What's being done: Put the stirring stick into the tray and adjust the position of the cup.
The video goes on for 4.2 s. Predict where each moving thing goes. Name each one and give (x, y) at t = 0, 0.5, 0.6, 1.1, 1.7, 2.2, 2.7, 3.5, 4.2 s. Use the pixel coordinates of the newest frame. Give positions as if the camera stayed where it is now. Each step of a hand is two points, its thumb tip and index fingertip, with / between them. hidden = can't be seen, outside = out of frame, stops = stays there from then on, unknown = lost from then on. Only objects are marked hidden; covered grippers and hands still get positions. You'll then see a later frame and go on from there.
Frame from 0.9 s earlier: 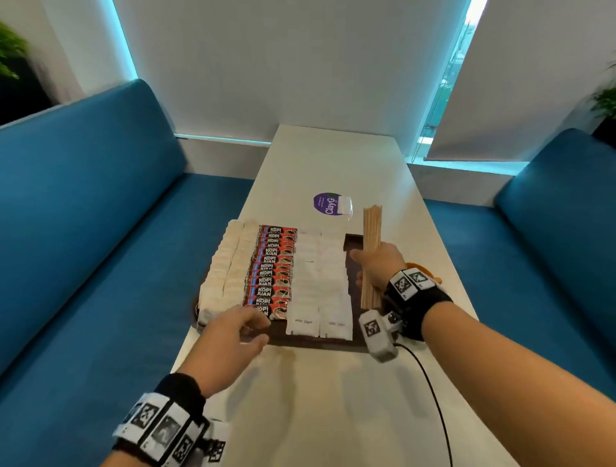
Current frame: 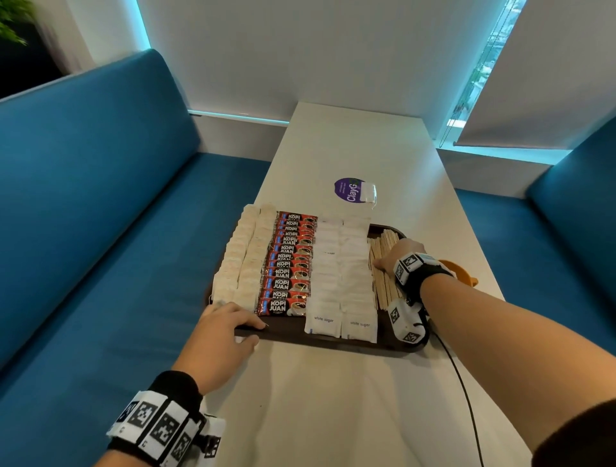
bundle of wooden stirring sticks: (385, 267) (384, 270) (383, 269) (387, 269) (386, 264) (384, 266) (383, 265) (385, 265) (381, 233)
left hand: (260, 334)/(267, 323) (259, 334)/(267, 324) (258, 334)/(267, 323) (260, 329)/(268, 322) (259, 333)/(267, 325) (259, 333)/(267, 324) (259, 333)/(267, 322) (260, 334)/(268, 323) (221, 318)/(201, 294)
right hand: (372, 259)/(395, 263) (377, 270)/(391, 266) (372, 274)/(392, 259) (385, 301)/(389, 310) (381, 304)/(382, 310) (394, 279)/(389, 274) (381, 276)/(386, 259) (392, 290)/(390, 283) (404, 352)/(425, 337)

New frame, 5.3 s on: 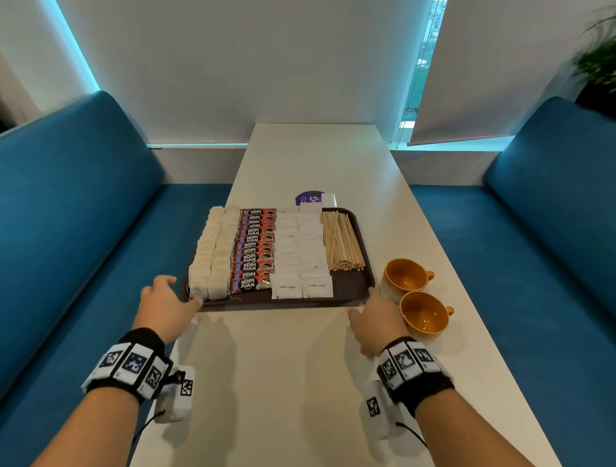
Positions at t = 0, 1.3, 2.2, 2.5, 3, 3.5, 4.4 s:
orange cup: (405, 277) (406, 276) (375, 219) (372, 210) stops
orange cup: (424, 315) (392, 320) (349, 321) (348, 319) (347, 319) (358, 321) (393, 241)
left hand: (201, 298)/(176, 282) (387, 332)/(390, 329) (341, 342)/(346, 335) (337, 343)/(345, 333) (269, 305)/(273, 291) (248, 300)/(252, 297) (242, 294)/(257, 292)
right hand: (353, 308)/(363, 296) (400, 287)/(407, 254) (374, 227)/(387, 205) (371, 218)/(384, 198) (355, 267)/(364, 243) (349, 343)/(362, 295) (389, 246)/(405, 225)

